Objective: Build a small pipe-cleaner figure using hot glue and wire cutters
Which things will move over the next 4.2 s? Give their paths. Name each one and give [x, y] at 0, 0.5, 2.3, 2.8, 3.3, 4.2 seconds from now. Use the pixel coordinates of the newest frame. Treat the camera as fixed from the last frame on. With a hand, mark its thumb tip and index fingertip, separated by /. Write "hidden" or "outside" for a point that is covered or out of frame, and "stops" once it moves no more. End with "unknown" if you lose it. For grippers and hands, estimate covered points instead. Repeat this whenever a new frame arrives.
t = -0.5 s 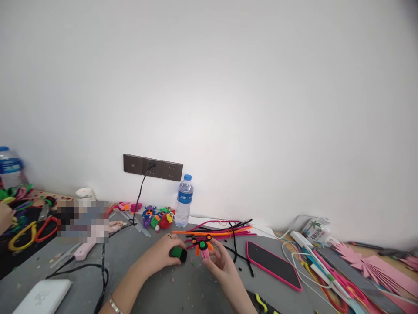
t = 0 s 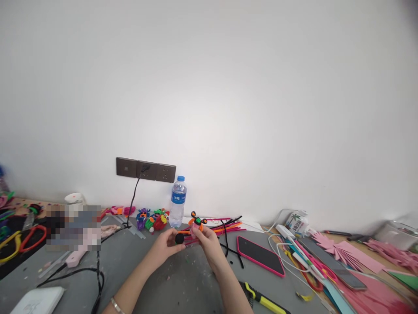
green and black pipe-cleaner coil: [178, 238] [186, 241] hidden [184, 239] [185, 238] [187, 236]
pink and orange pipe-cleaner figure: [197, 223] [196, 229] [196, 259] stops
pink hot glue gun: [83, 249] [83, 249] hidden [88, 229] [197, 228] [217, 263]
right hand: [195, 228]/[192, 234] [196, 231]/[193, 232] [57, 273]/[52, 262] [80, 250]/[73, 251] [185, 251]/[187, 243] [210, 274]/[208, 293]

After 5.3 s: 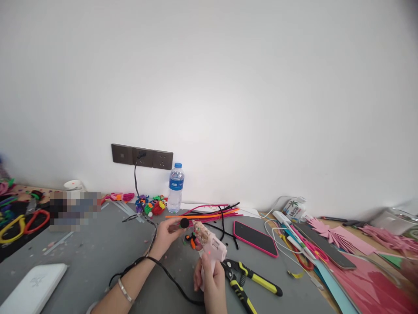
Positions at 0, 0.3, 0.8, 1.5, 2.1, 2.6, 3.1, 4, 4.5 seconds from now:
pink hot glue gun: [212, 247] [206, 245] [206, 245] [204, 246] [201, 247] [206, 245] [205, 245] [209, 246] [121, 238]
right hand: [205, 253]/[195, 251] [199, 255]/[190, 255] [199, 254]/[191, 261] [197, 255]/[196, 276] [194, 257]/[194, 284] [197, 254]/[195, 276] [198, 255]/[190, 256] [201, 253]/[195, 257] [121, 272]/[139, 226]

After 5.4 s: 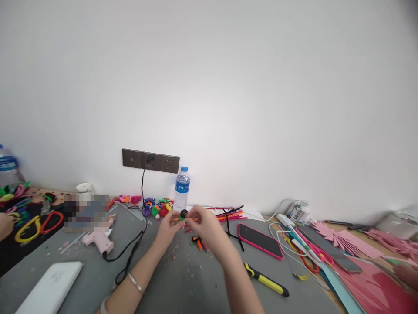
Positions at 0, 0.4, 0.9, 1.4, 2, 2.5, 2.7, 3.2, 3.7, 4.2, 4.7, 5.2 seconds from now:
green and black pipe-cleaner coil: [188, 218] [186, 216] [188, 217] [190, 221] [193, 226] stops
pink and orange pipe-cleaner figure: [201, 242] [203, 241] [208, 233] [211, 225] [209, 219] [206, 221] stops
right hand: [188, 225]/[185, 224] [200, 235]/[209, 240] [204, 225]/[212, 230] [212, 216]/[214, 222] [212, 216]/[215, 218] [209, 217]/[210, 214] [208, 218]/[208, 215] [207, 220]/[210, 219] [210, 216]/[209, 213] [210, 217]/[208, 217] [209, 218]/[212, 223] [208, 218]/[211, 223]

